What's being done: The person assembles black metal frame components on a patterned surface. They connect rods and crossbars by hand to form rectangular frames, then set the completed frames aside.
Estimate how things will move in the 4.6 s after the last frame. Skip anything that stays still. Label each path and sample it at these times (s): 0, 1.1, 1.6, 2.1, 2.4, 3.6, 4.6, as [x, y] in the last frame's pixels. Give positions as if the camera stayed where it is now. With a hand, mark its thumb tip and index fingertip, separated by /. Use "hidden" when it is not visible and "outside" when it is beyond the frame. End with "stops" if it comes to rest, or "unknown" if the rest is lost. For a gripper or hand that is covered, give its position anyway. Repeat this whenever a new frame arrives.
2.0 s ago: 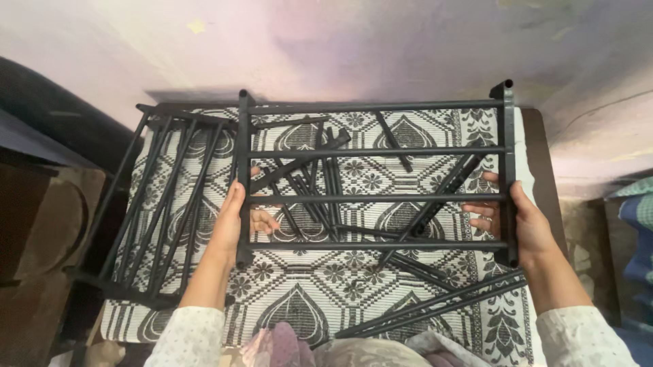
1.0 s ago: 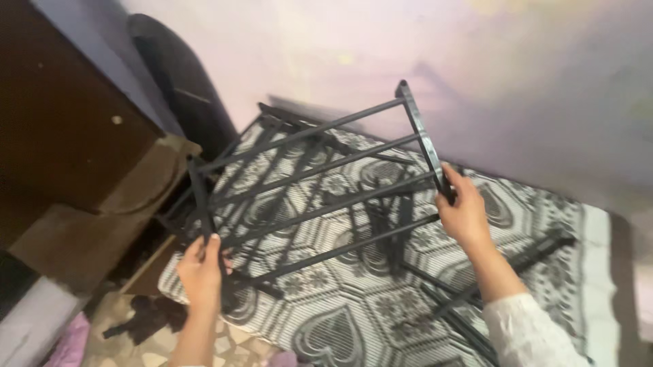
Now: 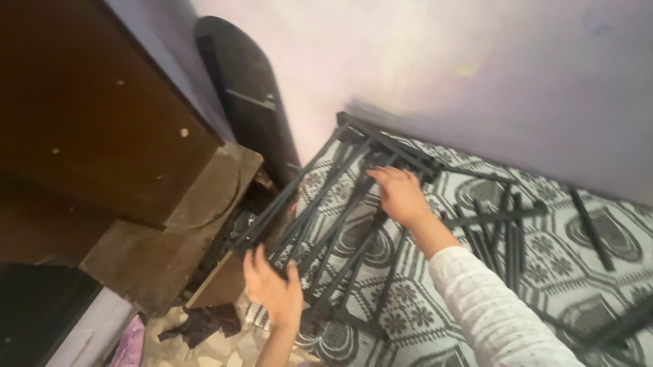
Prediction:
black crossbar with sockets: [624, 326] [624, 326] [624, 326] outside outside [517, 270] [518, 240]
long black metal rod: [634, 345] [634, 345] [634, 345] [634, 345] [627, 325] [627, 308] outside
left hand: [292, 264]/[260, 247] [633, 364]/[621, 352] [589, 359]/[578, 346] outside [575, 349]/[560, 332] [564, 306]/[540, 284] [582, 277]/[580, 280]
right hand: [384, 190]/[371, 174] outside outside outside/[617, 365] outside [574, 348]/[557, 310] [637, 330]/[634, 316]

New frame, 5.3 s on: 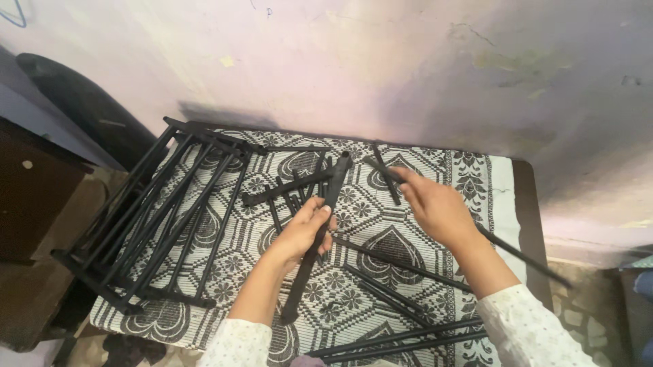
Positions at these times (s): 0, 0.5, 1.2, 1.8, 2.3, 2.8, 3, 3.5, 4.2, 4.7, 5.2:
black crossbar with sockets: [316, 236] [317, 241] [314, 244] [321, 251] [303, 243] [302, 242] [303, 239] [303, 237] [301, 232] [302, 235] [309, 244]
long black metal rod: [464, 219] [486, 207] [499, 198] [496, 217] [434, 167] [430, 154] [430, 171] [432, 183] [426, 164] [429, 165] [429, 155]
long black metal rod: [418, 270] [418, 270] [418, 270] [418, 270] [410, 272] [418, 242] [427, 231] [440, 223] [429, 207] [436, 211] [441, 200]
left hand: [328, 209]/[333, 208] [331, 213]/[334, 194] [330, 216]/[332, 196] [338, 220]/[340, 201] [303, 210]/[310, 201] [299, 206]/[311, 200] [303, 205]/[312, 196] [307, 206]/[310, 192] [302, 199]/[305, 185] [303, 207]/[307, 200] [305, 211]/[316, 217]
right hand: [403, 189]/[395, 170] [389, 192]/[376, 178] [395, 192]/[375, 176] [383, 196]/[375, 184] [372, 263]/[374, 250] [380, 234]/[372, 217] [377, 227]/[368, 210] [383, 223]/[368, 208] [366, 211]/[359, 200] [371, 218]/[366, 207] [407, 243]/[405, 235]

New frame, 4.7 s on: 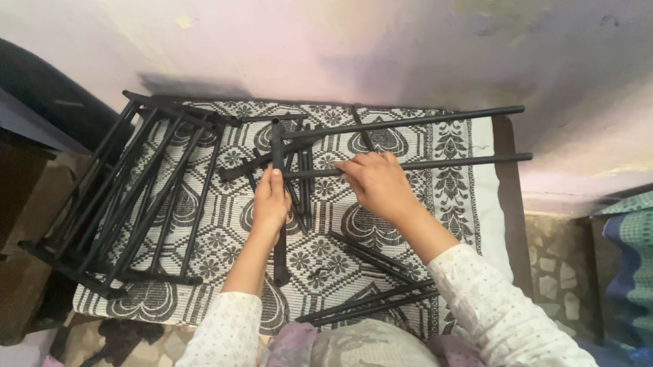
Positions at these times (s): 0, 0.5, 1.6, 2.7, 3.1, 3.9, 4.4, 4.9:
black crossbar with sockets: [279, 202] [285, 210] [263, 207] [265, 187] [264, 191] [223, 187] [223, 178] [229, 170]
long black metal rod: [403, 122] [403, 111] [376, 94] [401, 101] [382, 99] [302, 88] [301, 76] [327, 85]
long black metal rod: [408, 166] [413, 155] [390, 137] [404, 150] [390, 143] [321, 122] [320, 110] [340, 125]
long black metal rod: [380, 306] [380, 306] [381, 212] [419, 201] [410, 185] [340, 151] [341, 139] [357, 159]
long black metal rod: [374, 298] [374, 298] [376, 200] [375, 197] [375, 197] [384, 207] [354, 206] [370, 193]
left hand: [277, 173]/[282, 166] [279, 176]/[292, 183] [251, 171]/[266, 175] [258, 155]/[271, 151] [253, 160]/[271, 161] [220, 187]/[238, 212] [218, 177]/[237, 200] [225, 174]/[250, 185]
right hand: [345, 179]/[339, 167] [380, 200]/[378, 192] [355, 216]/[343, 193] [353, 213]/[343, 200] [346, 201]/[343, 195] [355, 212]/[347, 198] [326, 222]/[300, 205] [323, 217]/[298, 204]

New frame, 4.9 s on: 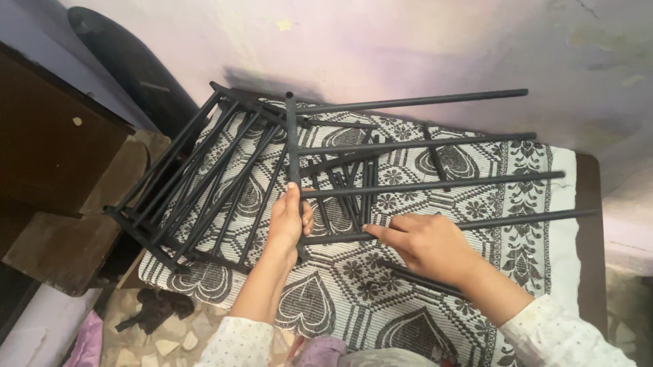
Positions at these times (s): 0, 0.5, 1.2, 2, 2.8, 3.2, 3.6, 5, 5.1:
black crossbar with sockets: [295, 178] [280, 181] [116, 249] [287, 228] [368, 220] stops
black crossbar with sockets: [344, 160] [344, 160] [336, 168] [514, 197] [560, 261] [557, 266] [561, 256] [575, 248] [575, 251]
long black metal rod: [410, 102] [398, 102] [220, 141] [405, 177] [453, 195] [421, 201] [441, 196] stops
long black metal rod: [415, 144] [404, 147] [241, 183] [400, 217] [432, 233] stops
long black metal rod: [432, 185] [419, 191] [259, 221] [403, 261] [437, 265] stops
long black metal rod: [449, 226] [428, 241] [273, 263] [397, 309] [439, 300] stops
left hand: [292, 183]/[313, 196] [285, 189]/[296, 205] [127, 259]/[149, 266] [286, 232]/[289, 251] [424, 209]/[421, 202] [485, 215]/[495, 205] [518, 213]/[520, 203] [529, 204]/[530, 194] [529, 203]/[530, 194]
right hand: [392, 245]/[367, 227] [360, 252]/[348, 239] [374, 172]/[369, 158] [522, 215]/[514, 215] [556, 265]/[549, 264] [561, 271]/[545, 272] [567, 256]/[555, 267] [575, 228]/[559, 222] [571, 227]/[555, 221]

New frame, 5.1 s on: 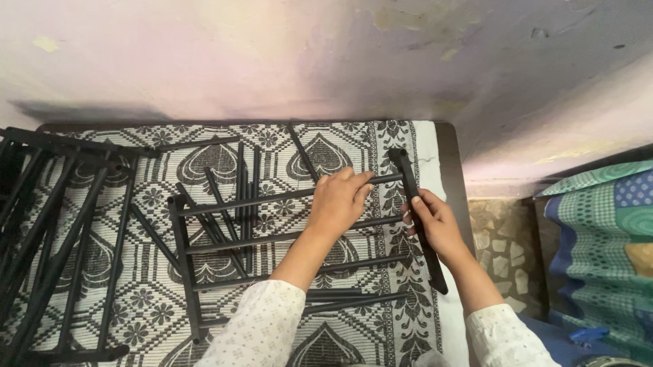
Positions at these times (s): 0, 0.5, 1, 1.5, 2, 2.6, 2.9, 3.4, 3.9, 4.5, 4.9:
black crossbar with sockets: [187, 269] [187, 269] [187, 269] [180, 270] [189, 271] [197, 280] [197, 280] [190, 278] [191, 276] [188, 274] [180, 270]
black crossbar with sockets: [419, 219] [427, 218] [429, 221] [426, 234] [415, 229] [411, 223] [407, 219] [411, 212] stops
left hand: [371, 186]/[372, 175] [371, 189]/[373, 177] [372, 188]/[374, 177] [371, 187]/[373, 175] [375, 187]/[375, 178] [386, 208]/[381, 195] [377, 220]/[379, 209] [381, 224]/[382, 211] [377, 218]/[380, 204] [378, 214]/[378, 200] [377, 214]/[378, 206]
right hand: [414, 197]/[404, 192] [424, 202]/[416, 180] [422, 200]/[417, 183] [413, 203]/[414, 182] [408, 209]/[410, 183] [397, 220]/[394, 205] [396, 219]/[400, 194] [401, 212]/[399, 200] [401, 208]/[396, 202] [409, 197]/[397, 196] [411, 196]/[396, 198]

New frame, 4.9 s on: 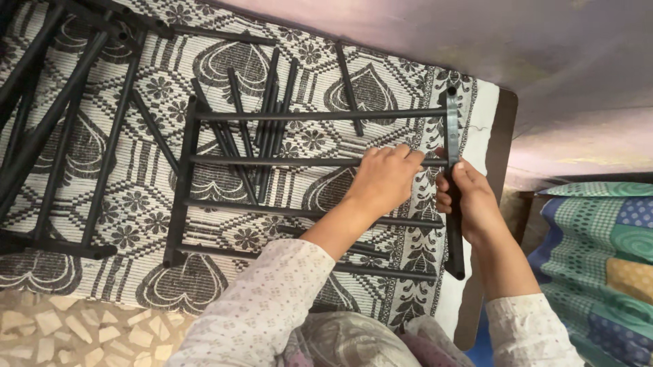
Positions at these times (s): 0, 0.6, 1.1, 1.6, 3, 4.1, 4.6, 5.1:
black crossbar with sockets: [184, 181] [195, 176] [160, 166] [158, 140] [199, 141] [183, 134] [179, 126] [183, 125]
black crossbar with sockets: [454, 181] [465, 177] [471, 169] [475, 168] [448, 162] [441, 180] [436, 186] [443, 184]
long black metal rod: [322, 115] [333, 110] [322, 98] [328, 84] [333, 88] [323, 92] stops
long black metal rod: [319, 162] [327, 159] [316, 155] [317, 143] [324, 131] [315, 140] stops
long black metal rod: [314, 214] [322, 214] [309, 212] [304, 199] [317, 174] [305, 190] stops
long black metal rod: [308, 263] [315, 261] [301, 260] [296, 244] [308, 221] [296, 233] [291, 230] [293, 228]
left hand: [415, 170]/[418, 162] [423, 166]/[425, 159] [421, 168]/[433, 155] [425, 172]/[445, 151] [418, 193]/[422, 177] [436, 114]/[431, 103] [434, 124]/[432, 114] [436, 119]/[434, 113]
right hand: [458, 160]/[439, 158] [452, 162]/[458, 153] [460, 166]/[458, 146] [483, 168]/[465, 144] [448, 200]/[434, 186] [448, 159]/[444, 150] [440, 110]/[441, 123] [447, 114]/[447, 120]

